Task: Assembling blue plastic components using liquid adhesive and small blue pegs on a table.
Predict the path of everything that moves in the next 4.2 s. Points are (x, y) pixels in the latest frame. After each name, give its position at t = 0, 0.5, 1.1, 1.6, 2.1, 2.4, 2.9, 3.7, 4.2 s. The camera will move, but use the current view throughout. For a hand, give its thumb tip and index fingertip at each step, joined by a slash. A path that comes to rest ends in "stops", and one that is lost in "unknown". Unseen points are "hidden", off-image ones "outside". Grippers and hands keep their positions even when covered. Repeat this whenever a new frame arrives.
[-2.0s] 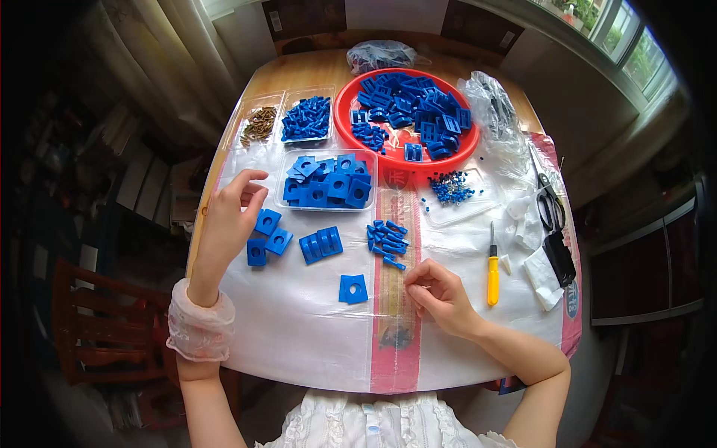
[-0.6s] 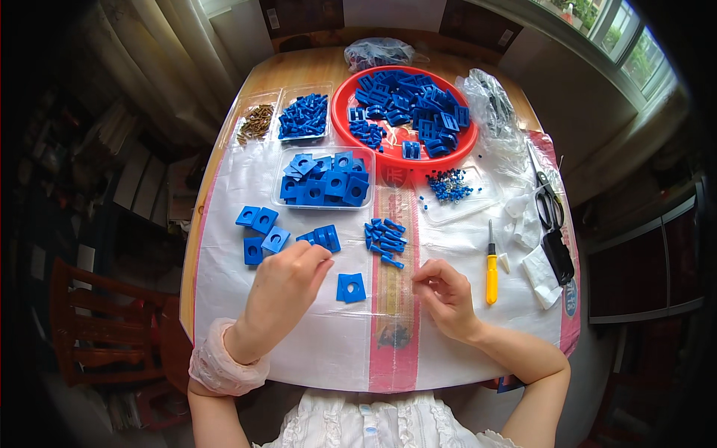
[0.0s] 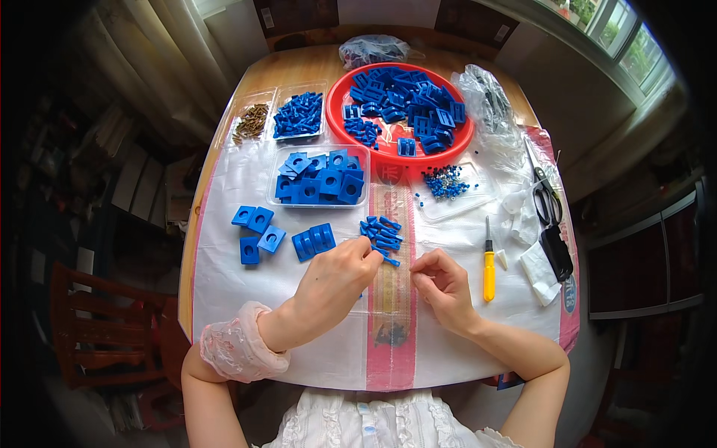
blue slotted plastic block: (323, 237) (323, 237) (331, 242) (395, 283) (395, 279) (393, 277) (388, 277) (323, 261) (304, 287)
left hand: (361, 271)/(371, 262) (297, 270)/(292, 257) (324, 255)/(328, 220) (389, 285)/(410, 267) (377, 275)/(404, 268) (379, 279)/(401, 261) (374, 277)/(397, 261) (315, 260)/(329, 252) (308, 275)/(306, 263)
right hand: (416, 278)/(414, 271) (413, 280)/(410, 274) (413, 281)/(410, 276) (401, 306)/(409, 262) (402, 293)/(400, 262) (405, 285)/(401, 255) (405, 285)/(405, 254) (408, 281)/(406, 257) (408, 282)/(403, 264)

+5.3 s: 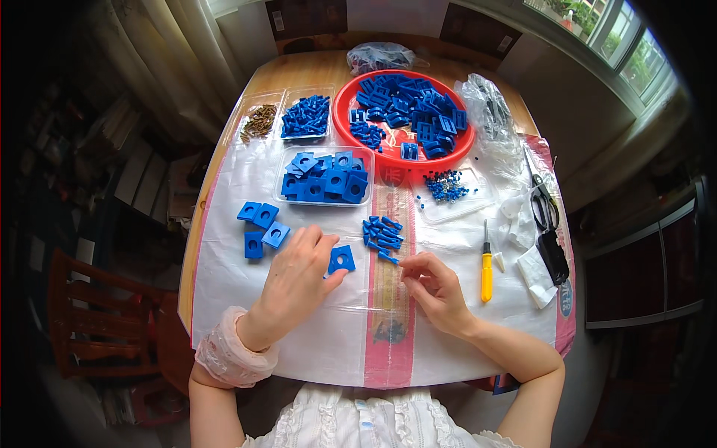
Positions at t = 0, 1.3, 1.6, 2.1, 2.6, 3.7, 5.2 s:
blue square plate with round hole: (341, 260) (378, 304) (379, 302) (397, 272) (394, 276) (393, 282) (400, 266)
left hand: (343, 275)/(335, 251) (374, 324)/(377, 293) (377, 328)/(380, 298) (376, 291)/(378, 282) (339, 281)/(343, 263) (383, 280)/(397, 290) (372, 273)/(397, 276)
right hand: (408, 280)/(403, 267) (390, 325)/(386, 288) (393, 327)/(387, 293) (405, 297)/(409, 266) (404, 298)/(404, 268) (404, 306)/(402, 273) (584, 197)/(583, 192)

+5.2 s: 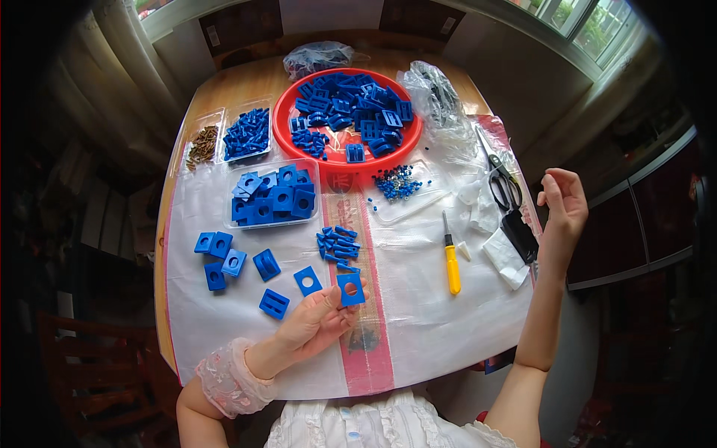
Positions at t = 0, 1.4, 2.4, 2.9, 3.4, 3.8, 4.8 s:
blue square plate with round hole: (351, 289) (336, 274) stops
white glue bottle with thin nozzle: hidden (446, 231) (433, 241) (439, 245) (436, 251) (437, 253) hidden
left hand: (333, 288)/(360, 284) (319, 273)/(348, 265) (314, 270)/(343, 261) (312, 269)/(343, 262) (315, 268)/(347, 261) (315, 268)/(348, 263) (319, 271)/(346, 268)
right hand: (545, 177)/(544, 172) (439, 233)/(441, 222) (435, 243)/(437, 242) (434, 248)/(436, 246) (432, 255)/(435, 251) (432, 256)/(436, 251) unknown

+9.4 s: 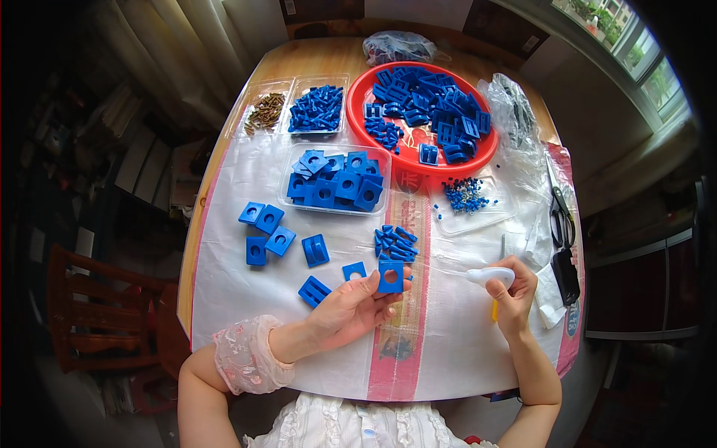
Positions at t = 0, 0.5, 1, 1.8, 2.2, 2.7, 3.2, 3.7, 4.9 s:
white glue bottle with thin nozzle: (492, 277) (492, 277) (492, 276) (493, 276) (493, 275) (496, 274) (507, 271) stops

